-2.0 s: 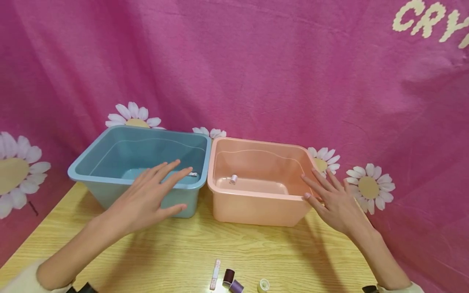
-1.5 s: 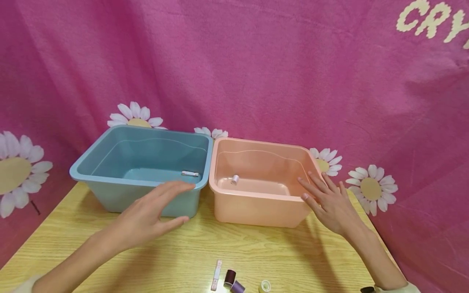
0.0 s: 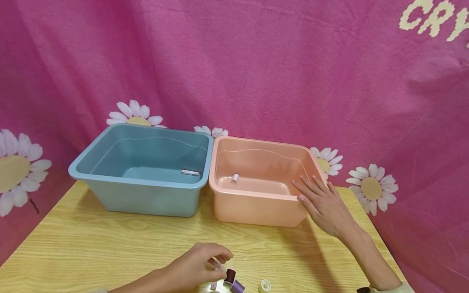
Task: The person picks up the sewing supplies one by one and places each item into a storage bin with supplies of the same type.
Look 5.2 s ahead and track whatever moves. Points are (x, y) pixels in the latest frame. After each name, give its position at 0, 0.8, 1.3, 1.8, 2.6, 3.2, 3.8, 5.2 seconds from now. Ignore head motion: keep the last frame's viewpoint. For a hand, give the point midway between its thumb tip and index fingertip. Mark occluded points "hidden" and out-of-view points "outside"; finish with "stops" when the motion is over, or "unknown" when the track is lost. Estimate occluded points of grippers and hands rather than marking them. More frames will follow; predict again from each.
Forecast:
dark maroon thread spool: (230, 278) (230, 278) (230, 278) (230, 277) (231, 259) (237, 225) (246, 200) (265, 169)
left hand: (233, 261) (236, 263) (238, 266) (237, 274) (237, 257) (241, 223) (249, 199) (268, 168)

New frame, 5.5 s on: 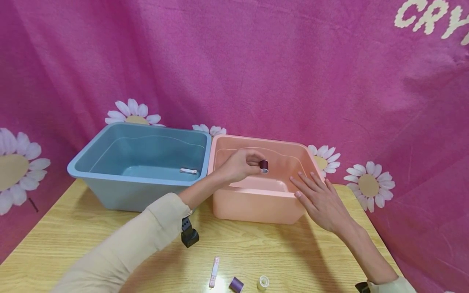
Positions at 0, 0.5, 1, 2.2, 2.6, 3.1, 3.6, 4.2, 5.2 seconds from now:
left hand: (266, 165) (266, 169) (264, 170) (262, 172) (262, 171) (262, 169) (265, 167) (270, 163) (275, 184)

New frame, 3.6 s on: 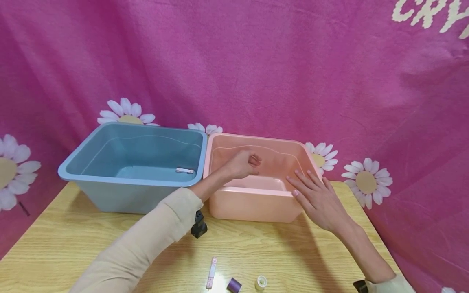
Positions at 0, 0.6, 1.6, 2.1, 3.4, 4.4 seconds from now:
left hand: (262, 166) (267, 162) (271, 184) (261, 203) (246, 257) (244, 276)

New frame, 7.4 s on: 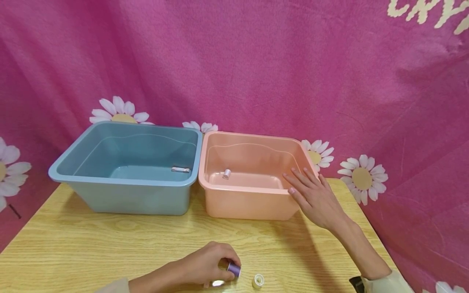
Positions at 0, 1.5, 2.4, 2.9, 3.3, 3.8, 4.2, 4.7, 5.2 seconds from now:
purple thread spool: (234, 269) (239, 229) (233, 203) (238, 192) (239, 187) (244, 178) (250, 173) (251, 167) (253, 164)
left hand: (241, 267) (244, 227) (239, 202) (243, 192) (244, 187) (248, 180) (255, 174) (256, 169) (259, 165)

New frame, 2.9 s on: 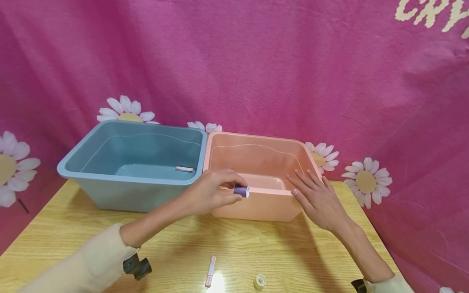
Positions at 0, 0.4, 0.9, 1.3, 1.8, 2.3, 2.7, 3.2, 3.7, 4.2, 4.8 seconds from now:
purple thread spool: (241, 191) (243, 187) (247, 178) (254, 173) (255, 168) (257, 164) stops
left hand: (246, 192) (247, 187) (252, 181) (259, 175) (259, 169) (262, 165) (263, 163) (263, 162) (263, 163) (262, 164) (259, 163)

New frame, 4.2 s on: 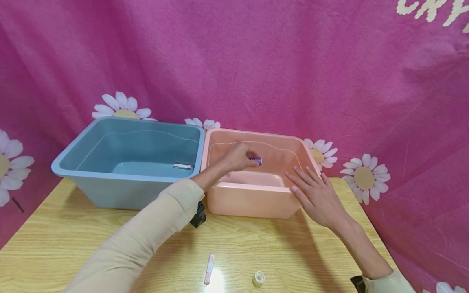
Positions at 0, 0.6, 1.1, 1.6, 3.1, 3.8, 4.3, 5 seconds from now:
left hand: (261, 161) (257, 161) (256, 163) (256, 163) (257, 162) (261, 160) (265, 162) (274, 172)

